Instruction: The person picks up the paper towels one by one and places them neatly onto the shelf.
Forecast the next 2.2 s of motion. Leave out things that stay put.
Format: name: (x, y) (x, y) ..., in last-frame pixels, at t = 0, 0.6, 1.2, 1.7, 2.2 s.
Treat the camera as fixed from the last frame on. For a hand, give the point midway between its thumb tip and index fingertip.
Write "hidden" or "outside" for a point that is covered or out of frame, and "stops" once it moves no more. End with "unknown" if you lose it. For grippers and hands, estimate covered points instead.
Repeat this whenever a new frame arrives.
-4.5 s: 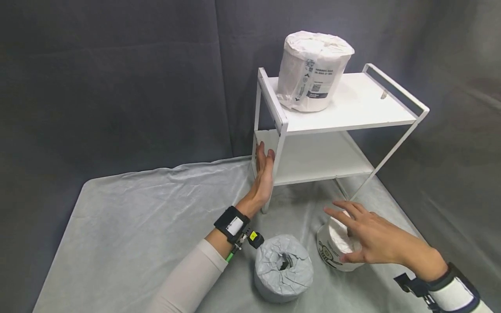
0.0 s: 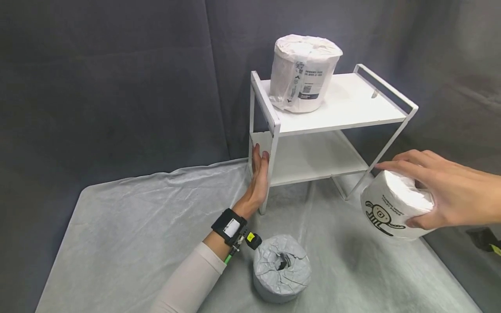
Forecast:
white wrapped paper roll with cartoon print: (397, 205) (411, 186) (427, 148) (428, 111) hidden
right hand: (383, 193) (394, 174) (408, 136) (408, 98) unknown

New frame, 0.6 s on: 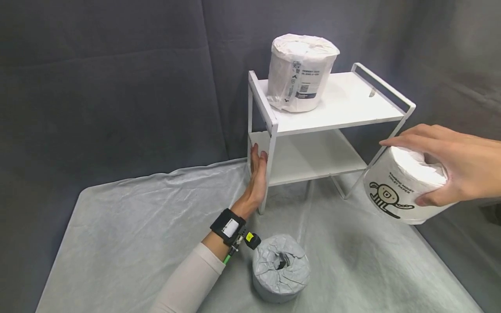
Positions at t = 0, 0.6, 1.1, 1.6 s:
white wrapped paper roll with cartoon print: (409, 184) (425, 147) (425, 109) hidden
right hand: (392, 173) (406, 134) (405, 96) unknown

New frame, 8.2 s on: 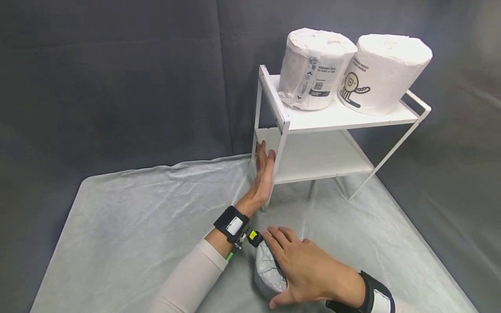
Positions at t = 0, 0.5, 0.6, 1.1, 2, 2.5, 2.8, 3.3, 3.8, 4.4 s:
gray wrapped paper roll: (282, 268) (282, 268) (282, 267) (285, 268) (300, 268) (317, 264) (326, 258) (343, 226) (349, 182) (345, 163)
right hand: (265, 258) (268, 260) (268, 260) (270, 260) (286, 257) (306, 251) (315, 245) (335, 212) (346, 171) (342, 149)

